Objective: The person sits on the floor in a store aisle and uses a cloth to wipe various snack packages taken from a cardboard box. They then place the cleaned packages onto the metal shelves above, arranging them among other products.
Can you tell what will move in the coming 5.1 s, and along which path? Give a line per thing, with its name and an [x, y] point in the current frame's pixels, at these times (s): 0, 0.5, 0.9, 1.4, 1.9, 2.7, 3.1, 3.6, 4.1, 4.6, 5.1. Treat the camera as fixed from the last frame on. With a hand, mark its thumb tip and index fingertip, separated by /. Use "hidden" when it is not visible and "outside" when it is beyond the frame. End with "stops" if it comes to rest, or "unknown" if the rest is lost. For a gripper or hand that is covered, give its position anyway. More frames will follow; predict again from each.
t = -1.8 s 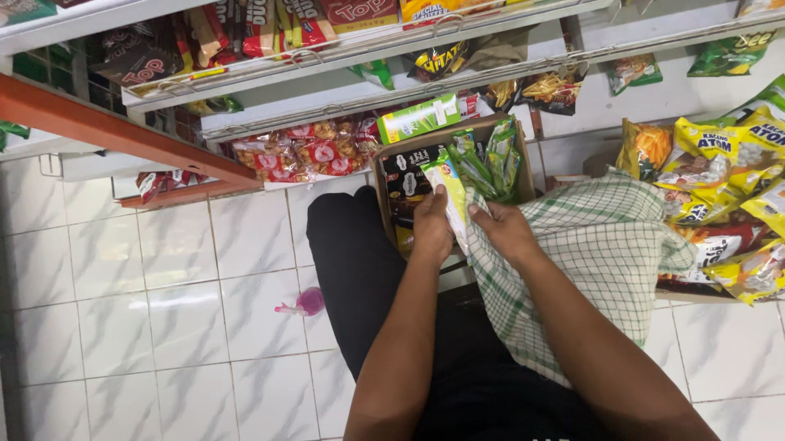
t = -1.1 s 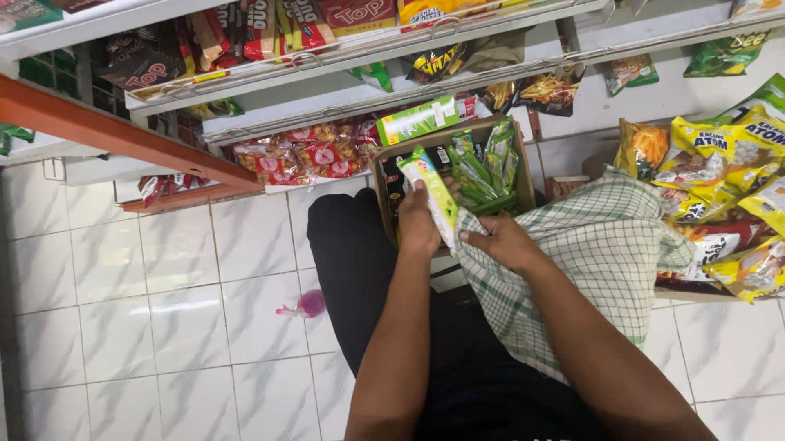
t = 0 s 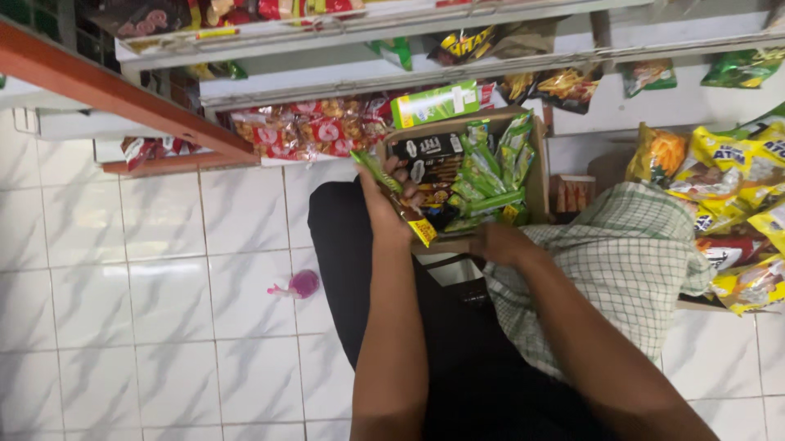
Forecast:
green and yellow snack bar packet: [395, 197] [388, 192] [390, 201] [407, 181] [416, 186] [397, 184] [421, 194] [435, 195] [475, 162] hidden hidden
black handheld barcode scanner: hidden hidden hidden [477, 145] [523, 198] [482, 215] hidden hidden hidden hidden hidden
left hand: [361, 168]/[395, 164] [372, 177]/[390, 177] [374, 191]/[392, 189] [383, 156]/[420, 153] [395, 158]/[419, 149] [381, 164]/[402, 159] [413, 174]/[417, 168] [428, 181]/[431, 175] [469, 134]/[473, 124] unknown
right hand: [470, 247]/[475, 237] [415, 230]/[420, 221] [408, 227]/[412, 214] [488, 146]/[498, 132] [511, 232]/[511, 211] [491, 238]/[491, 221] [468, 244]/[474, 231] [464, 206]/[461, 205] [500, 209]/[502, 160] unknown

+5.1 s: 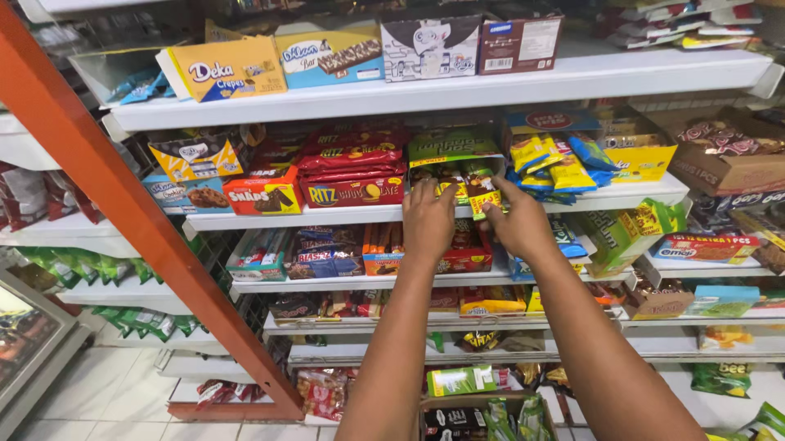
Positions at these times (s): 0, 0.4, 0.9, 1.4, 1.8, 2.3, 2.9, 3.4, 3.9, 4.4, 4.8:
green and yellow snack bar packet: hidden hidden hidden hidden hidden hidden hidden [468, 403] outside outside outside
left hand: [453, 201]/[453, 186] [451, 201]/[452, 186] [451, 203]/[451, 188] [456, 232]/[448, 216] [442, 407]/[443, 414] outside outside [468, 437]/[446, 416] [477, 435]/outside outside outside
right hand: [485, 210]/[493, 184] [480, 205]/[481, 190] [478, 213]/[472, 195] [491, 261]/[490, 252] [488, 435]/outside outside [472, 417]/[481, 417] [478, 398]/[489, 402] outside [535, 419]/[537, 424] outside

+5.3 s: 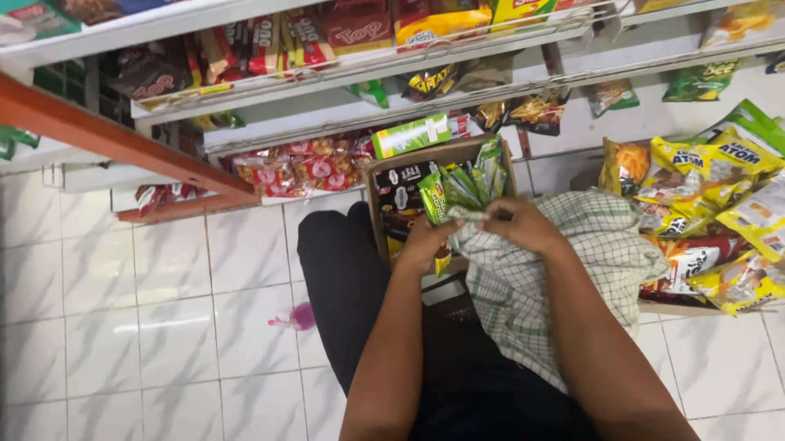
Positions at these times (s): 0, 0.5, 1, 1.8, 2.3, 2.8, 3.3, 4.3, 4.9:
green and yellow snack bar packet: [437, 218] [435, 222] [453, 227] [459, 277] [462, 279] [461, 281] [457, 282] [460, 275] [455, 272]
left hand: [460, 225]/[458, 217] [447, 211]/[452, 216] [461, 222]/[463, 218] [476, 244]/[483, 244] [476, 246]/[485, 244] [478, 243]/[484, 243] [478, 244]/[483, 235] [474, 234]/[482, 233] [460, 238]/[464, 235]
right hand: [479, 226]/[486, 219] [506, 210]/[501, 200] [492, 217]/[489, 214] [485, 202]/[481, 212] [495, 198]/[484, 208] [483, 205]/[483, 205] [477, 210]/[475, 212] [485, 203]/[477, 210] [476, 208]/[473, 214]

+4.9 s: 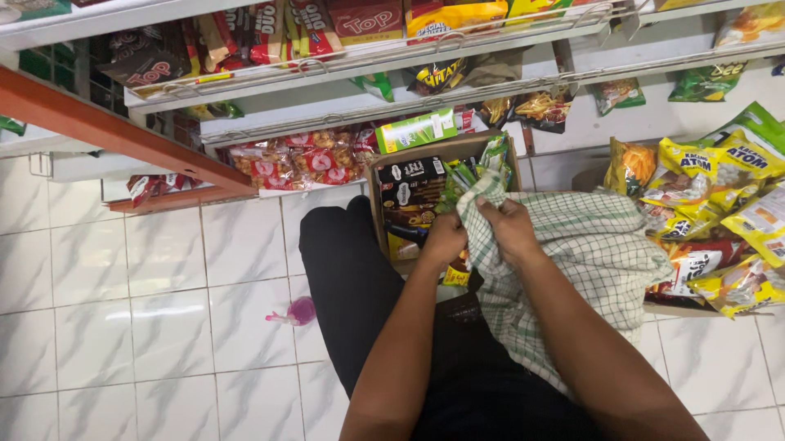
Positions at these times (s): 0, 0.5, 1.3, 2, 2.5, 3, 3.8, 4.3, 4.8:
green and yellow snack bar packet: [457, 263] [466, 228] [477, 246] [470, 262] [478, 245] [476, 236] [479, 233] [441, 212] [467, 224]
left hand: [463, 229]/[468, 226] [477, 218]/[479, 220] [488, 230]/[484, 224] [482, 230]/[482, 222] [487, 230]/[487, 224] [486, 220]/[481, 222] [479, 213]/[475, 201] [435, 195]/[434, 185] [463, 205]/[465, 195]
right hand: [481, 200]/[478, 206] [497, 194]/[490, 200] [501, 191]/[497, 200] [490, 195]/[490, 203] [512, 186]/[510, 200] [503, 191]/[499, 199] [489, 198]/[486, 206] [451, 249]/[455, 254] [473, 210]/[471, 222]

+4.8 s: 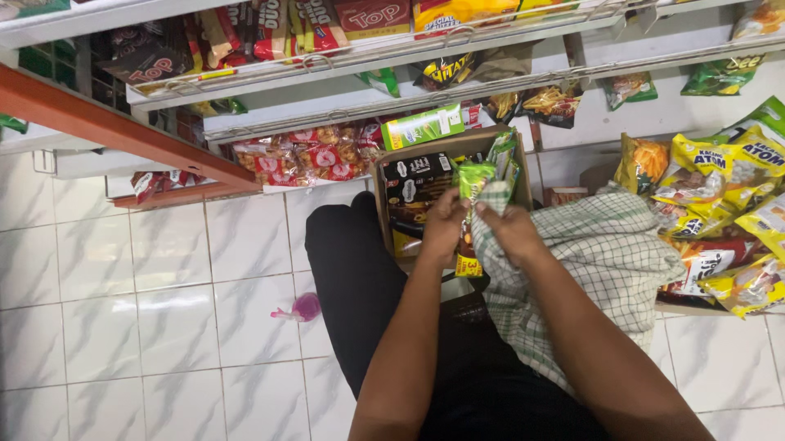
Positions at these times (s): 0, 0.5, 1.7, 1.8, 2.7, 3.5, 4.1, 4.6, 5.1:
green and yellow snack bar packet: [471, 220] [470, 236] [446, 179] [454, 173] [421, 197] [440, 177] [452, 191] [386, 207] [396, 202]
white and green checked cloth: [583, 267] [581, 268] [567, 262] [565, 259] [572, 265] [573, 265] [579, 261] [604, 248] [604, 248]
black handheld barcode scanner: [408, 228] [408, 228] [408, 228] [408, 228] [408, 228] [408, 228] [408, 228] [408, 228] [435, 220]
left hand: [468, 201]/[469, 190] [463, 197]/[471, 202] [433, 190]/[460, 184] [441, 193]/[459, 184] [413, 191]/[423, 182] [427, 186]/[461, 183] [441, 191]/[463, 191] [387, 195]/[381, 188] [394, 192]/[395, 192]
right hand: [478, 206]/[475, 218] [474, 210]/[473, 217] [434, 253]/[442, 213] [440, 244]/[449, 199] [439, 259]/[446, 221] [436, 249]/[442, 205] [458, 231]/[460, 223] [596, 125]/[624, 101] [412, 221]/[413, 210]

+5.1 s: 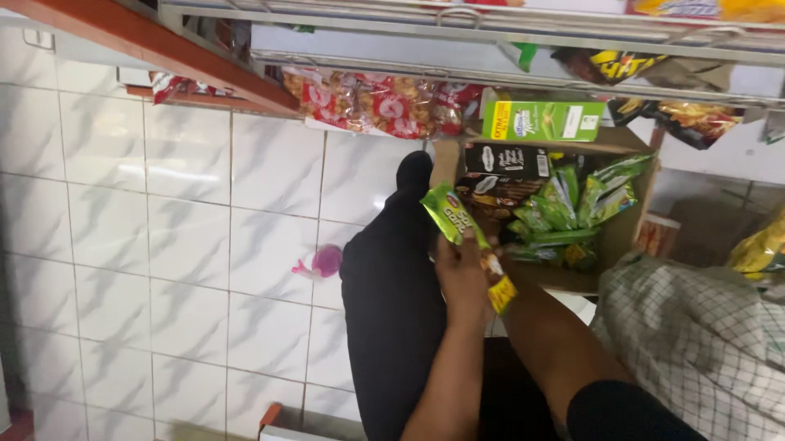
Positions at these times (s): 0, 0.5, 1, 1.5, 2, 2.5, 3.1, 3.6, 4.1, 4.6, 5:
green and yellow snack bar packet: [469, 245] [485, 257] [492, 244] [484, 237] [489, 248] [523, 260] [526, 267] outside hidden hidden hidden
black handheld barcode scanner: [534, 335] [579, 341] [625, 347] [549, 350] [525, 295] hidden hidden outside hidden hidden hidden
left hand: [472, 233]/[470, 228] [490, 233]/[493, 212] [483, 223]/[502, 210] [468, 220]/[491, 205] [465, 222]/[501, 233] [521, 239]/[520, 218] [520, 245]/[530, 231] outside unknown
right hand: [470, 245]/[475, 231] [502, 242]/[507, 220] [597, 361]/[594, 325] [555, 365]/[561, 323] [521, 294]/[524, 274] [490, 283]/[493, 269] [548, 298]/[551, 265] outside unknown

